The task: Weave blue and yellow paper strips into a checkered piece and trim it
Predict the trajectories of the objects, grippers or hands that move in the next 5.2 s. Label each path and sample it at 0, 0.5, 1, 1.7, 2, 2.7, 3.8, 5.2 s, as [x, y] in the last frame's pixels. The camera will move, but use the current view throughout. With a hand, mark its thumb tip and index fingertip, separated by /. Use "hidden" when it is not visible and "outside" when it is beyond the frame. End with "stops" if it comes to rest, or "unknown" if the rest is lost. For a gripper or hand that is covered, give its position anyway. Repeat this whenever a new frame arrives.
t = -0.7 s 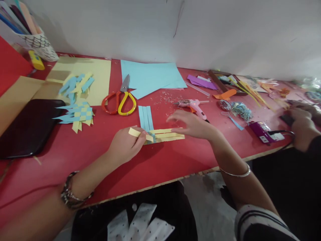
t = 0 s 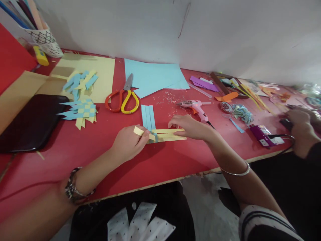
left hand: [147, 129]/[148, 139] [147, 130]/[148, 138] [148, 131]/[148, 140] [155, 142]/[151, 143] [154, 141]/[151, 143] [153, 139]/[150, 142] [153, 140]/[151, 143] [152, 136]/[150, 141]
right hand: [174, 133]/[171, 131] [174, 135]/[173, 134] [166, 129]/[164, 120] [182, 133]/[179, 130] [185, 135]/[182, 133] [184, 137]/[181, 136] [166, 151]/[162, 142] [200, 117]/[200, 116]

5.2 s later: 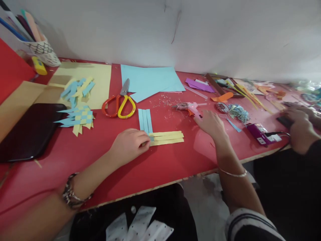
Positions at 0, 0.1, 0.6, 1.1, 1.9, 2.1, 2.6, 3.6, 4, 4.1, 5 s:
pink hot glue gun: [192, 108] [191, 108] [198, 102] [197, 102] [204, 97] [198, 98] [189, 117] [176, 125] [183, 125] [184, 125] [201, 127]
left hand: [148, 140]/[147, 145] [150, 139]/[148, 143] [157, 137]/[157, 135] [157, 135]/[156, 136] [151, 131]/[150, 137] [148, 129]/[147, 136] [142, 124]/[141, 134] [136, 122]/[134, 138] [136, 122]/[128, 137] [136, 122]/[129, 138] [136, 122]/[139, 136]
right hand: [196, 119]/[197, 117] [195, 118]/[194, 116] [199, 114]/[198, 108] [198, 114]/[197, 108] [203, 111]/[203, 108] [196, 111]/[200, 113] [182, 130]/[190, 123] [177, 135]/[179, 128] [184, 135]/[184, 129] [186, 135]/[186, 129] [202, 139]/[202, 132]

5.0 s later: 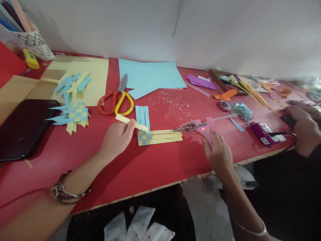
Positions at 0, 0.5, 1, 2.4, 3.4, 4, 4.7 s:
pink hot glue gun: [203, 127] [213, 125] [202, 110] stops
left hand: [133, 120]/[136, 135] [134, 120]/[133, 137] [136, 123]/[133, 138] [143, 134]/[145, 135] stops
right hand: [204, 139]/[204, 131] [213, 137]/[215, 130] [194, 110]/[198, 107] [178, 126]/[176, 128] [178, 129]/[175, 130] [159, 137]/[151, 135] [176, 136]/[170, 137]

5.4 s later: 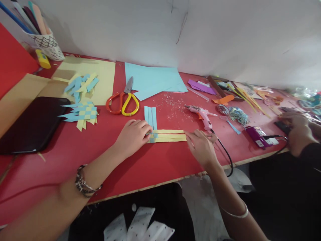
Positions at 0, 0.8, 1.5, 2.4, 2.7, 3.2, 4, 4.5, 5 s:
blue and yellow woven paper piece with long strips: [157, 133] [159, 132] [165, 136] [152, 143] [136, 136] [142, 139] stops
left hand: [148, 134]/[149, 134] [152, 140]/[155, 126] [153, 134]/[156, 124] [147, 156]/[156, 138] [127, 144]/[133, 121] [137, 133]/[133, 120] [142, 118]/[142, 112] [142, 116]/[142, 116] [142, 115]/[144, 119]
right hand: [189, 135]/[183, 135] [166, 135]/[161, 124] [187, 118]/[183, 113] [200, 117]/[205, 113] [200, 117]/[204, 113] [201, 122]/[202, 121] [202, 120]/[202, 121] [202, 120]/[202, 120] [202, 118]/[202, 116]

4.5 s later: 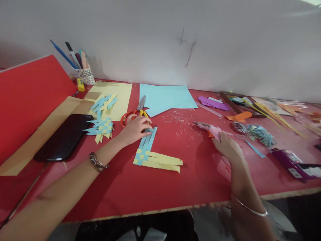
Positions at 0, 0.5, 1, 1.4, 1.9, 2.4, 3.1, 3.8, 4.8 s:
pink hot glue gun: [213, 131] [213, 129] [205, 120] [174, 120] [162, 135] [161, 134] [164, 131] [167, 125] [172, 119]
left hand: [151, 132]/[151, 132] [150, 132]/[152, 136] [132, 166]/[137, 172] [135, 173]/[136, 180] stops
right hand: [213, 139]/[214, 138] [214, 136]/[214, 134] [201, 130]/[205, 129] [174, 134]/[179, 124] [166, 144]/[166, 135] [167, 142]/[166, 134] [170, 138]/[170, 131] [171, 134]/[172, 127] [175, 128]/[176, 121]

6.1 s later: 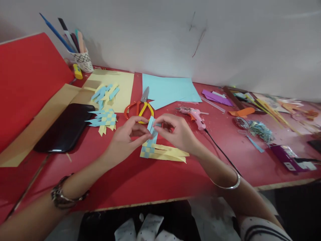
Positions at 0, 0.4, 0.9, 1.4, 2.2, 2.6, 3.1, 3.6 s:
blue and yellow woven paper piece with long strips: [155, 149] [156, 148] [157, 152] [158, 153] [158, 152] [157, 154] stops
left hand: [151, 133]/[147, 126] [145, 146]/[146, 130] [145, 152]/[147, 132] [146, 153]/[148, 133] [147, 154]/[147, 133] [147, 156]/[148, 135] [145, 157]/[146, 130] [145, 157]/[147, 130]
right hand: [154, 129]/[153, 128] [159, 124]/[157, 126] [155, 122]/[156, 125] [155, 122]/[156, 125] [151, 122]/[152, 124] [159, 139]/[154, 141] [161, 133]/[154, 132] [179, 105]/[176, 94]

